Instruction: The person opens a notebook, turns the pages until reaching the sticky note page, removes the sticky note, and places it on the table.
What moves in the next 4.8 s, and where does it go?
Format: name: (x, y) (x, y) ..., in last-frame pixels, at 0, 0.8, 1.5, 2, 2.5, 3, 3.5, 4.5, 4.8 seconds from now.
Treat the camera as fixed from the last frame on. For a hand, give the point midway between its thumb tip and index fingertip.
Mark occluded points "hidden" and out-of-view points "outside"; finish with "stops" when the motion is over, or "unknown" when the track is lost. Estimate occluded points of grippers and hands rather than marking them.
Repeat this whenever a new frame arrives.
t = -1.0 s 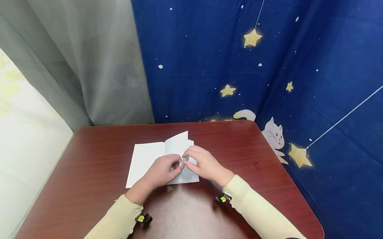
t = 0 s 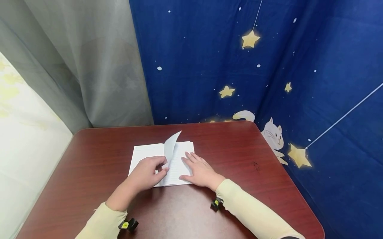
left hand: (163, 170) (142, 171) (125, 177) (123, 180) (122, 183) (124, 186) (126, 183) (159, 171) unknown

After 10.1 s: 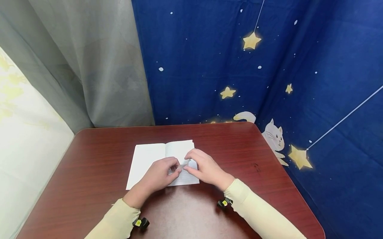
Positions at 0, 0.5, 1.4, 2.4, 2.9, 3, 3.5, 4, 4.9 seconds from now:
left hand: (175, 171) (169, 170) (143, 171) (124, 178) (121, 184) (121, 185) (122, 186) (149, 169) (160, 169)

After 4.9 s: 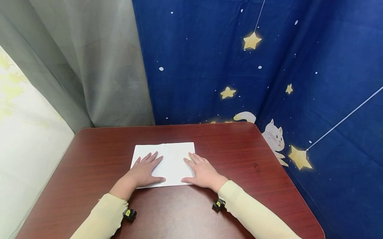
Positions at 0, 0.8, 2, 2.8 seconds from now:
pale green sticky note: (182, 154) (182, 156) (182, 145) (211, 134)
right hand: (180, 169) (177, 158) (178, 145) (209, 134)

